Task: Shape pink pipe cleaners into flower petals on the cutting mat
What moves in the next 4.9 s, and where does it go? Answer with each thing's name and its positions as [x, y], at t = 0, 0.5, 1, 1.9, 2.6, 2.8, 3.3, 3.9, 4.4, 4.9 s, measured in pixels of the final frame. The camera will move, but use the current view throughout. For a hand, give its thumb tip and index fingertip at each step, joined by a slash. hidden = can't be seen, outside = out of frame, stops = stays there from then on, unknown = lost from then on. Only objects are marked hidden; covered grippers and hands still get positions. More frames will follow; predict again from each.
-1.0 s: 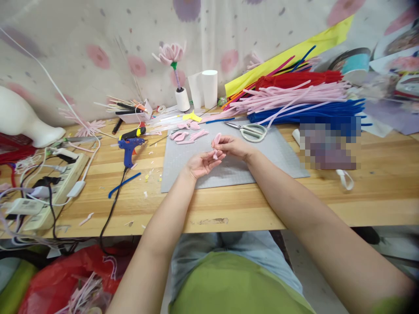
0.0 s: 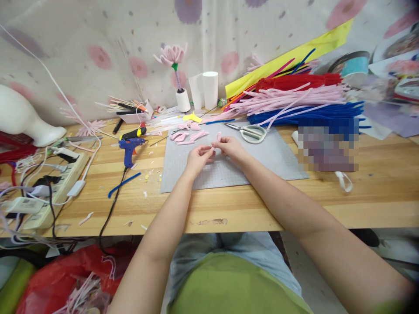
pink pipe cleaner petal: [217, 141] [211, 142] [209, 142] [211, 140] [213, 145] stops

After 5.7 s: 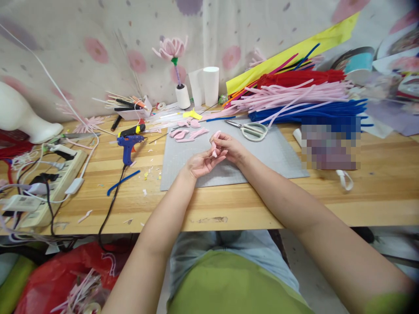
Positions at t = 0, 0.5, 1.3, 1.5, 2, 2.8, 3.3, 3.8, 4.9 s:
pink pipe cleaner petal: [214, 144] [214, 145] [207, 147] [202, 148] [197, 146] [200, 148] [201, 148] [201, 150] [200, 152]
white-handled scissors: [249, 130] [249, 130] [246, 129] [241, 129] [227, 148] stops
left hand: [214, 148]/[219, 146] [216, 148]/[218, 150] [208, 145]/[205, 144] [204, 144]/[201, 142] [198, 144]/[195, 140] [203, 148]/[198, 139] [204, 147]/[198, 139] [205, 145]/[201, 143] [202, 149]/[201, 148]
right hand: [212, 140]/[213, 141] [210, 144]/[209, 143] [248, 135]/[251, 130] [245, 137]/[246, 131] [225, 153]/[229, 148] [224, 158]/[229, 150] [225, 159]/[231, 151] [224, 156]/[230, 151] [221, 157]/[230, 152]

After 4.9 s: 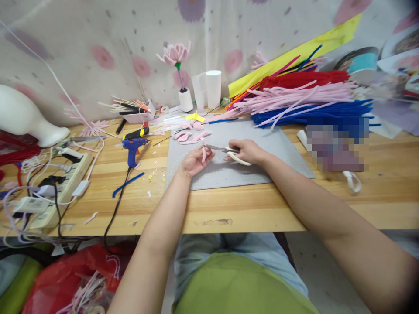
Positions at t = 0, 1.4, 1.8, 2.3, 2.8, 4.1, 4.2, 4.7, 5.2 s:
pink pipe cleaner petal: [204, 154] [201, 155] [202, 155] [201, 156] [202, 156] [211, 147] [212, 148] stops
white-handled scissors: [231, 153] [230, 154] [230, 153] [230, 154] [229, 153] [233, 139] [236, 139] stops
left hand: [206, 151]/[205, 149] [203, 153]/[200, 151] [204, 152]/[201, 150] [204, 153]/[201, 151] [205, 152]/[202, 151] [215, 148]/[205, 146] stops
right hand: [225, 158]/[234, 154] [223, 161]/[232, 154] [224, 160]/[232, 153] [223, 160]/[232, 154] [224, 160]/[233, 154] [229, 142]/[231, 131] [221, 145]/[222, 137] [219, 147]/[220, 145] [219, 149]/[219, 152]

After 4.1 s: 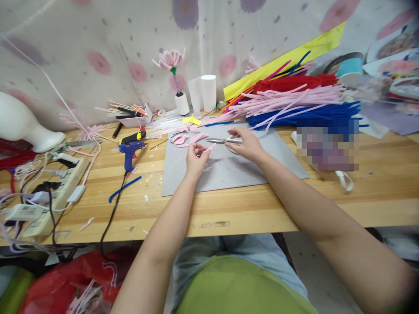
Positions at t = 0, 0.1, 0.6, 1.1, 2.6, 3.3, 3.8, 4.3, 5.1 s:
pink pipe cleaner petal: [208, 150] [209, 151] [211, 153] [209, 154] [216, 153] [212, 154] stops
white-handled scissors: [228, 141] [232, 142] [232, 142] [232, 142] [232, 142] [232, 142] [232, 142] [233, 142] [237, 131]
left hand: [211, 151]/[201, 149] [213, 151]/[204, 149] [216, 151]/[205, 149] [215, 150]/[202, 148] [216, 151]/[217, 155] [210, 149]/[210, 152] [212, 152]/[211, 155] unknown
right hand: [225, 144]/[227, 134] [218, 148]/[219, 140] [215, 149]/[216, 148] [216, 152]/[216, 154] [217, 154]/[223, 159] [215, 157]/[220, 161] [213, 154]/[221, 161] [216, 150]/[213, 148] [214, 149]/[212, 148]

